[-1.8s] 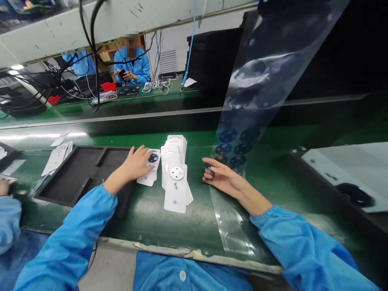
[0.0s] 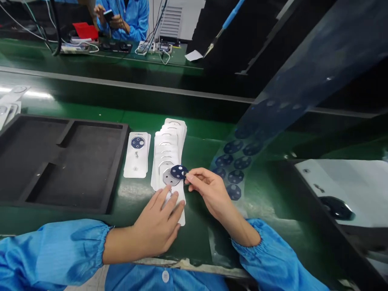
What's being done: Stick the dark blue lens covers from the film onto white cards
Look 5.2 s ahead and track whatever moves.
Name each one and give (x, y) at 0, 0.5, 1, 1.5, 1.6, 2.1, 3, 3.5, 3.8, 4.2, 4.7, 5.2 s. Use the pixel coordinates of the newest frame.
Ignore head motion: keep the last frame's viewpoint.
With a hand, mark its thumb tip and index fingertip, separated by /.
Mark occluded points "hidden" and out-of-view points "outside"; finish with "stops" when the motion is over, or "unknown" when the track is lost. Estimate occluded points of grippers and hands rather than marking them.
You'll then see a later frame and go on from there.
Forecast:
clear film strip with lens covers: (258, 129) (258, 129) (258, 129) (258, 129) (258, 129) (258, 129) (258, 129) (251, 112) (243, 106) (243, 108) (243, 110) (240, 114)
white card: (173, 192) (174, 195) (173, 194) (174, 194) (174, 194) (173, 194) (172, 194) (174, 223) (177, 226) (176, 226) (177, 225) (136, 157)
dark blue lens cover: (179, 171) (177, 178) (173, 178) (173, 177) (173, 177) (173, 177) (169, 174) (172, 199) (174, 202) (174, 202) (177, 200) (136, 140)
left hand: (178, 225)/(184, 204) (180, 225)/(184, 202) (181, 224)/(184, 201) (181, 224)/(185, 201) (181, 224)/(185, 201) (181, 223)/(185, 200) (178, 224)/(186, 204) (184, 285)/(188, 262) (176, 279)/(184, 264) (174, 274)/(177, 254) (178, 239)/(160, 220) (146, 157)/(132, 150)
right hand: (186, 176)/(186, 177) (183, 179)/(184, 179) (178, 179)/(181, 178) (178, 179)/(180, 179) (178, 179)/(180, 179) (178, 180)/(180, 180) (180, 168)/(180, 177) (215, 171)/(218, 149) (205, 170)/(207, 151) (205, 174)/(202, 160) (206, 171)/(204, 160) (207, 171)/(204, 158)

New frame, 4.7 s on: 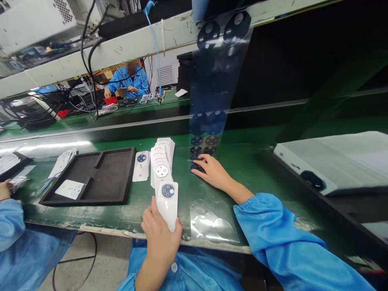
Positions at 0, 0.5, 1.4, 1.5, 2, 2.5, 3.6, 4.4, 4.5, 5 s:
clear film strip with lens covers: (207, 123) (207, 126) (202, 125) (206, 124) (206, 126) (198, 138) stops
white card: (168, 206) (142, 167) (142, 164) stops
dark blue lens cover: (168, 190) (142, 157) stops
dark blue lens cover: hidden hidden hidden hidden hidden (200, 168) (156, 172) stops
left hand: (171, 217)/(153, 199) (147, 165)/(138, 162) (165, 176)/(167, 173) (165, 177)/(168, 173) (166, 177)/(169, 174) (167, 180)/(171, 178) (175, 215)/(178, 198) stops
right hand: (193, 170)/(193, 163) (193, 170)/(192, 161) (193, 170)/(194, 161) (193, 169)/(193, 164) (193, 171)/(194, 170) (205, 151)/(206, 173) (164, 175)/(171, 174) stops

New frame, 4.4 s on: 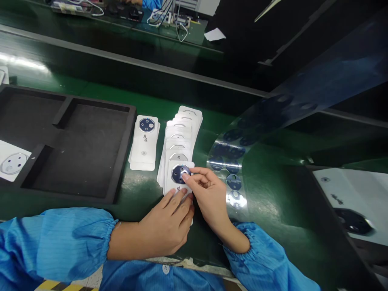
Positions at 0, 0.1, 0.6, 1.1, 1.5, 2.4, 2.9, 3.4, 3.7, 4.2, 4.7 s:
clear film strip with lens covers: (246, 129) (246, 129) (246, 129) (246, 129) (246, 129) (258, 99) (258, 104) (247, 105) (248, 101) (258, 116) (258, 116)
white card: (180, 192) (180, 192) (179, 192) (180, 190) (179, 190) (177, 224) (182, 225) (145, 145) (145, 142) stops
white card: hidden hidden hidden hidden hidden outside outside outside outside (249, 244) (185, 197)
dark blue lens cover: (181, 174) (181, 174) (180, 174) (180, 172) (176, 170) (176, 196) (181, 199) (145, 125) stops
dark blue lens cover: hidden hidden hidden hidden hidden hidden hidden (214, 162) (214, 163) (239, 167) (179, 169)
left hand: (189, 230)/(196, 206) (189, 230)/(196, 206) (189, 230)/(195, 207) (188, 228)/(195, 208) (187, 226)/(195, 207) (178, 281)/(192, 264) (188, 243)/(175, 223) (154, 150)/(138, 138) (162, 149)/(151, 140) (204, 220)/(203, 212) (194, 223)/(194, 199)
right hand: (184, 174)/(190, 172) (184, 174)/(189, 172) (182, 175)/(187, 171) (177, 173)/(193, 176) (180, 164)/(186, 166) (217, 163)/(219, 142) (217, 163)/(216, 152) (216, 165)/(212, 157) (215, 164)/(213, 158) (255, 166)/(240, 168) (185, 169)/(190, 158)

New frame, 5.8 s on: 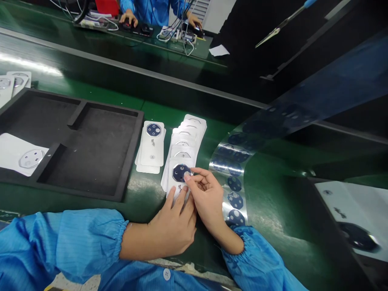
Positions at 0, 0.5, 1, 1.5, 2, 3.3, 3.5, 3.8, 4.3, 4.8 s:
clear film strip with lens covers: (252, 133) (252, 133) (252, 133) (252, 133) (252, 133) (257, 111) (258, 112) (261, 111) (251, 127) (251, 127)
white card: (180, 189) (180, 189) (180, 190) (188, 195) (195, 215) (179, 169) (159, 149) (151, 147) stops
white card: hidden hidden hidden hidden hidden (187, 200) (187, 200) (187, 200) (185, 193) (181, 192)
dark blue lens cover: (181, 172) (181, 172) (181, 173) (184, 173) (185, 181) (169, 143) (157, 134) (151, 130) (152, 133) (152, 133)
dark blue lens cover: hidden hidden hidden hidden hidden hidden hidden (240, 165) (250, 182) (185, 174)
left hand: (196, 229)/(196, 204) (196, 228)/(196, 204) (196, 229)/(196, 205) (196, 229)/(199, 206) (193, 251)/(201, 219) (153, 197)/(172, 185) (153, 167)/(161, 158) (146, 169)/(151, 164) (190, 215)/(194, 203) (191, 220)/(193, 202)
right hand: (186, 174)/(191, 171) (186, 175)/(191, 171) (185, 174)/(190, 170) (177, 171)/(192, 175) (219, 157)/(214, 159) (235, 165)/(231, 153) (237, 167)/(232, 158) (241, 169)/(243, 174) (271, 185)/(249, 179) (192, 176)/(197, 172)

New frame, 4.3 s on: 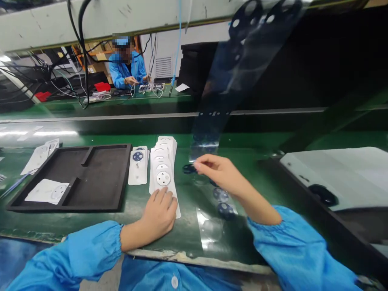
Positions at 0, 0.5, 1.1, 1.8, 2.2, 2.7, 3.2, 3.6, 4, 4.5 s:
white card: (165, 192) (166, 194) (167, 195) (166, 195) (166, 195) (166, 195) (170, 196) (170, 196) (171, 202) (165, 245)
dark blue lens cover: (190, 168) (165, 179) (165, 180) (165, 180) (165, 180) (165, 180) (170, 181) (170, 182) (169, 186) (170, 217)
left hand: (173, 209)/(175, 200) (176, 214)/(177, 201) (177, 214)/(178, 200) (177, 213)/(178, 201) (176, 214)/(177, 201) (175, 212)/(177, 200) (175, 213)/(178, 202) (174, 212)/(178, 201) (181, 244)/(181, 214) (157, 275)/(174, 258)
right hand: (194, 165)/(194, 168) (165, 177)/(172, 175) (166, 179)/(171, 179) (166, 179)/(172, 178) (166, 179)/(172, 177) (166, 179)/(167, 177) (165, 179)/(176, 182) (168, 179)/(174, 175) (195, 164)/(190, 155) (217, 180)/(210, 167)

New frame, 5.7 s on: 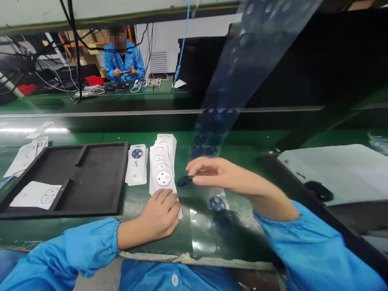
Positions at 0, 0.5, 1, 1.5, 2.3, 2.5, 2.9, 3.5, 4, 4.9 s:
white card: (165, 192) (170, 193) (170, 196) (170, 196) (169, 195) (169, 196) (166, 193) (165, 228) (158, 251) (137, 165)
dark blue lens cover: (184, 180) (164, 176) (162, 179) (162, 178) (163, 179) (164, 179) (164, 179) (166, 208) (162, 228) (139, 155)
dark blue lens cover: hidden hidden hidden hidden hidden hidden hidden (220, 204) (228, 212) (175, 174)
left hand: (176, 214)/(179, 204) (176, 216)/(177, 201) (176, 217)/(177, 202) (176, 216)/(177, 201) (176, 216)/(177, 201) (176, 216)/(178, 201) (176, 215)/(177, 202) (162, 270)/(174, 258) (145, 272)/(159, 261) (158, 194)/(159, 183)
right hand: (191, 181)/(189, 180) (166, 175)/(170, 175) (163, 178)/(170, 177) (163, 177)/(169, 177) (166, 178)/(168, 180) (166, 178)/(172, 182) (168, 169)/(174, 175) (218, 210)/(212, 190) (217, 213)/(223, 215) (178, 172)/(178, 172)

